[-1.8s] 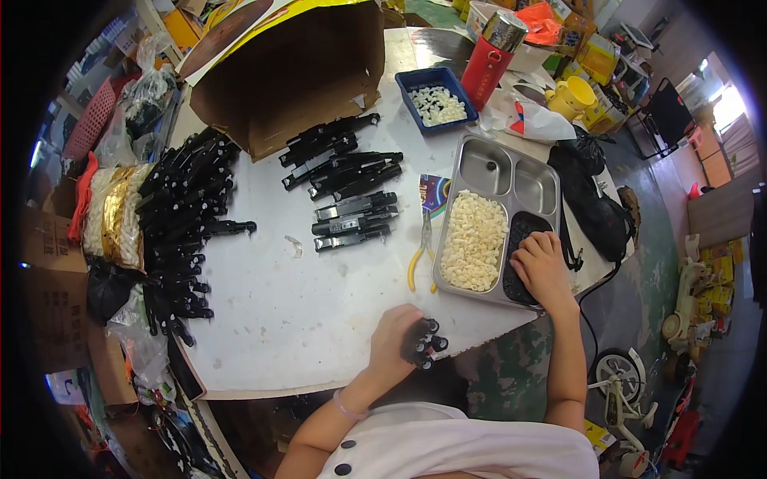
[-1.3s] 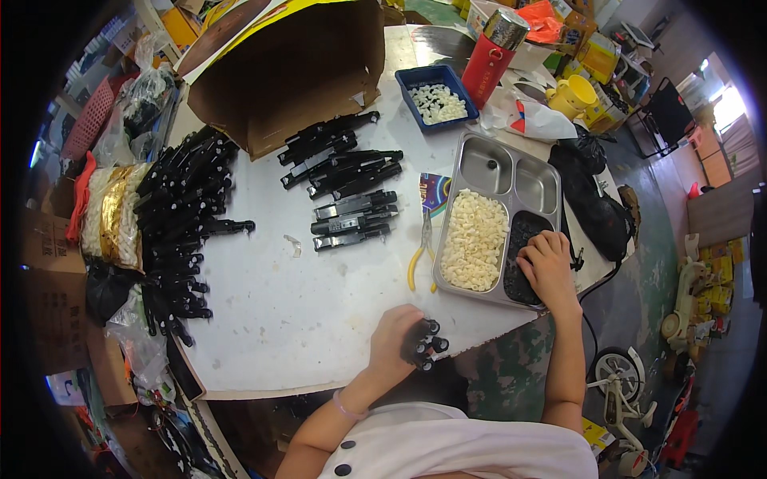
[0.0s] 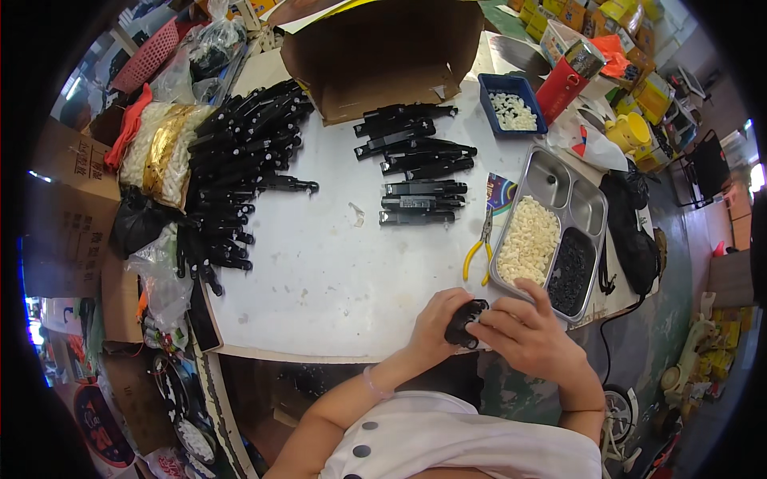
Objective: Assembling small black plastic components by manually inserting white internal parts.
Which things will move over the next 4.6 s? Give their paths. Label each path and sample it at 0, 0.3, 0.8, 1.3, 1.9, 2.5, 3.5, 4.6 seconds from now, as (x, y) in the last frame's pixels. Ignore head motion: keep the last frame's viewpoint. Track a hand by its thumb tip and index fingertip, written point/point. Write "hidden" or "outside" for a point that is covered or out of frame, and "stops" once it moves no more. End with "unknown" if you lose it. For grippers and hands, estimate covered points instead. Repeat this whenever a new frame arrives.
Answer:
right hand: (489, 341)/(478, 330) (499, 330)/(479, 331) (577, 275)/(581, 268) (560, 281)/(564, 275) (509, 324)/(513, 317) (505, 338)/(499, 330) (575, 269)/(579, 262) (562, 277)/(569, 273)

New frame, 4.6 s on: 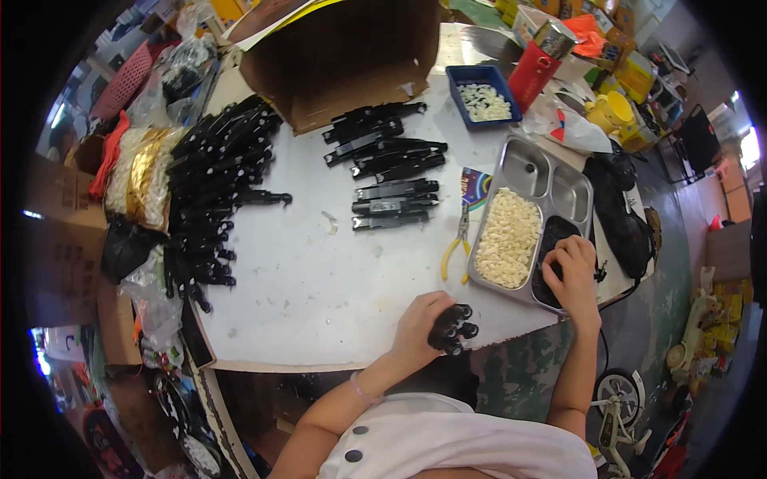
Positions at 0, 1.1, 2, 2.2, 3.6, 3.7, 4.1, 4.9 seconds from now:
right hand: (547, 268)/(553, 263) (487, 355)/(474, 352) (505, 268)/(510, 257) (506, 263)/(509, 253) (465, 311)/(471, 303) (463, 311)/(471, 305) (469, 318)/(476, 309) (476, 316)/(481, 303)

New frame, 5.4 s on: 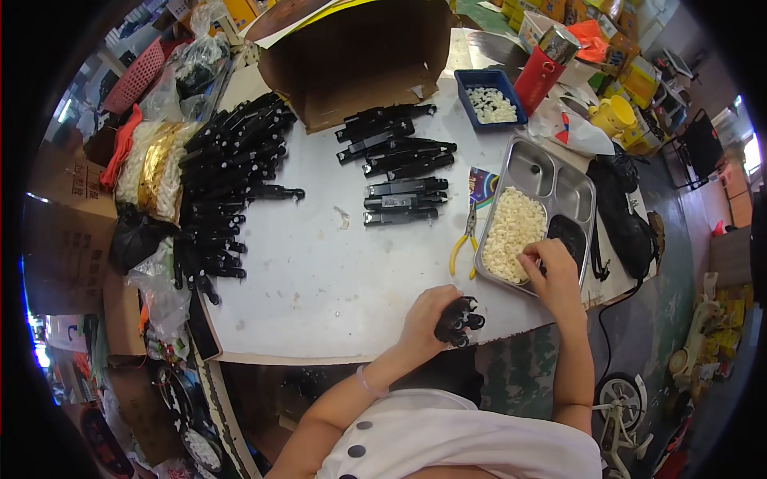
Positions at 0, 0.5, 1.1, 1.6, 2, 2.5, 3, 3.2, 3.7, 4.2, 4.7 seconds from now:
bundle of black plastic components: (458, 321) (459, 324) (459, 324) (459, 323) (460, 322) (439, 312) (444, 297) (444, 293) (443, 301) (450, 311) (456, 317)
small white plastic insert: (520, 256) (515, 265) (483, 321) (480, 320) (479, 314) hidden hidden hidden hidden hidden hidden
left hand: (464, 328)/(456, 293) (464, 335)/(458, 295) (463, 328)/(459, 294) (463, 327)/(458, 294) (466, 327)/(459, 295) (450, 322)/(439, 289) (452, 306)/(443, 275) (454, 303)/(444, 271) (453, 307)/(442, 276) (454, 320)/(447, 286) (461, 324)/(454, 291)
right hand: (524, 259)/(530, 254) (515, 267)/(517, 264) (489, 330)/(486, 318) (495, 335)/(488, 318) (495, 332)/(499, 329) (610, 449)/(588, 457) outside outside outside (535, 213)/(539, 207) (522, 203)/(520, 197)

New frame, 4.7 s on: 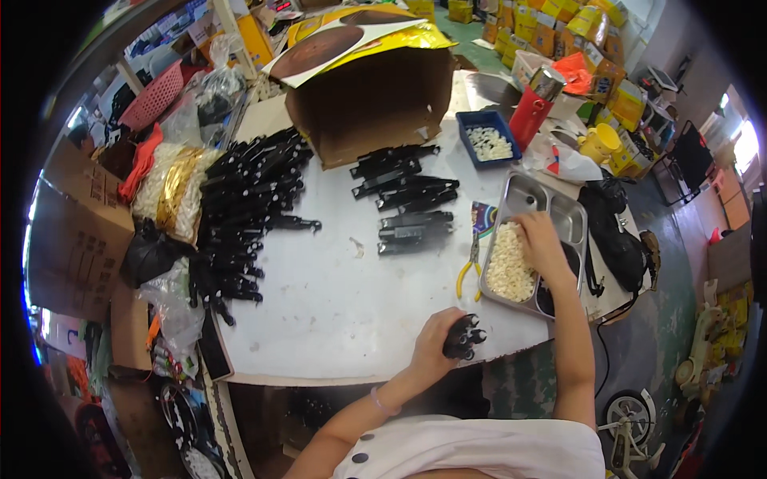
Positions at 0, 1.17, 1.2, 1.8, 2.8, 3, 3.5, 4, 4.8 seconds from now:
right hand: (518, 230)/(517, 225) (475, 346)/(471, 337) (477, 346)/(472, 337) (487, 353)/(487, 345) (516, 268)/(521, 266) (515, 298)/(518, 291) (473, 370)/(479, 356) (475, 367)/(475, 350) (478, 362)/(475, 352)

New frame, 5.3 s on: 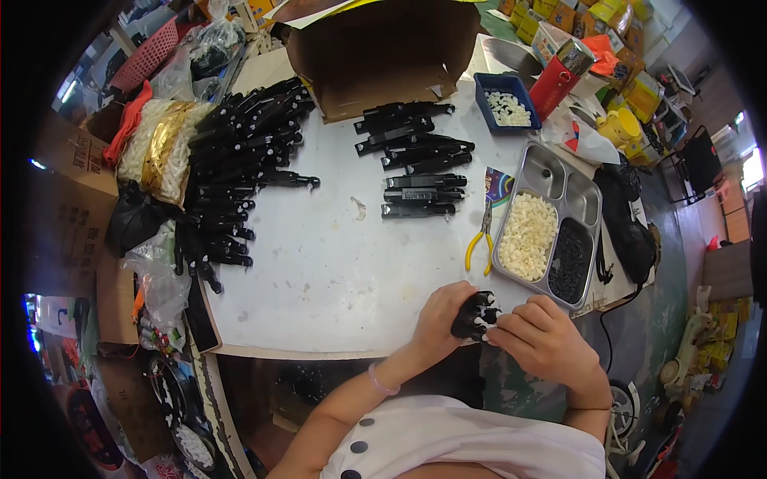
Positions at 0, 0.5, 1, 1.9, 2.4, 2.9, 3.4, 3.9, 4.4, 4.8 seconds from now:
bundle of black plastic components: (475, 316) (475, 315) (476, 315) (471, 309) (462, 256) (454, 215) (430, 227) stops
right hand: (502, 344)/(496, 335) (511, 350)/(498, 336) (501, 345)/(501, 336) (496, 348)/(496, 339) (514, 304)/(520, 312) (435, 319)/(446, 321) (401, 326)/(415, 326) (406, 321)/(420, 323) stops

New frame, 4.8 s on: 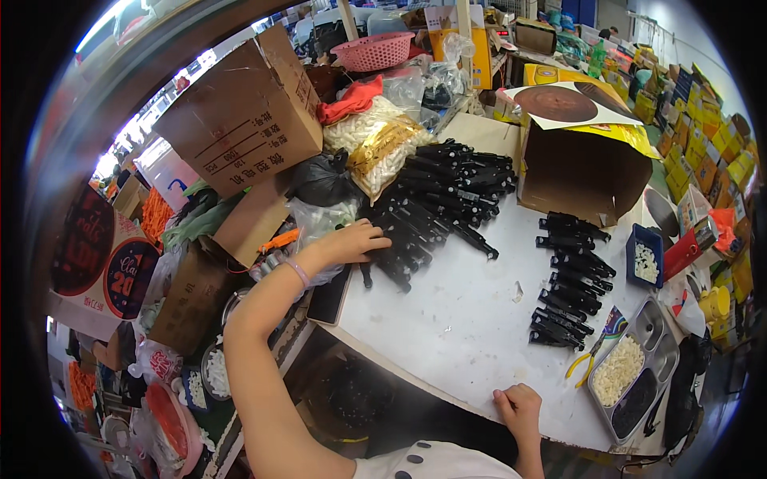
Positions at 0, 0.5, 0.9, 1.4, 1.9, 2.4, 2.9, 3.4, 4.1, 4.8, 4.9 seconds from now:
bundle of black plastic components: (388, 260) (433, 270) (510, 338) (514, 358) (499, 382) (511, 387) (527, 411) (537, 416) stops
left hand: (365, 259)/(389, 245) (450, 299)/(439, 259) (521, 354)/(518, 324) (521, 377)/(518, 318) (513, 399)/(518, 365) (533, 399)/(537, 375) (543, 418)/(555, 396) (542, 424)/(560, 398) (548, 425)/(563, 398) stops
right hand: (496, 393)/(504, 402) (504, 377)/(509, 372) (504, 340)/(521, 324) (512, 375)/(534, 331) (502, 399)/(536, 357) (622, 404)/(627, 401) (622, 408)/(626, 405) (624, 403)/(629, 399) (583, 413)/(583, 403) (589, 414)/(579, 411) (591, 413)/(580, 411)

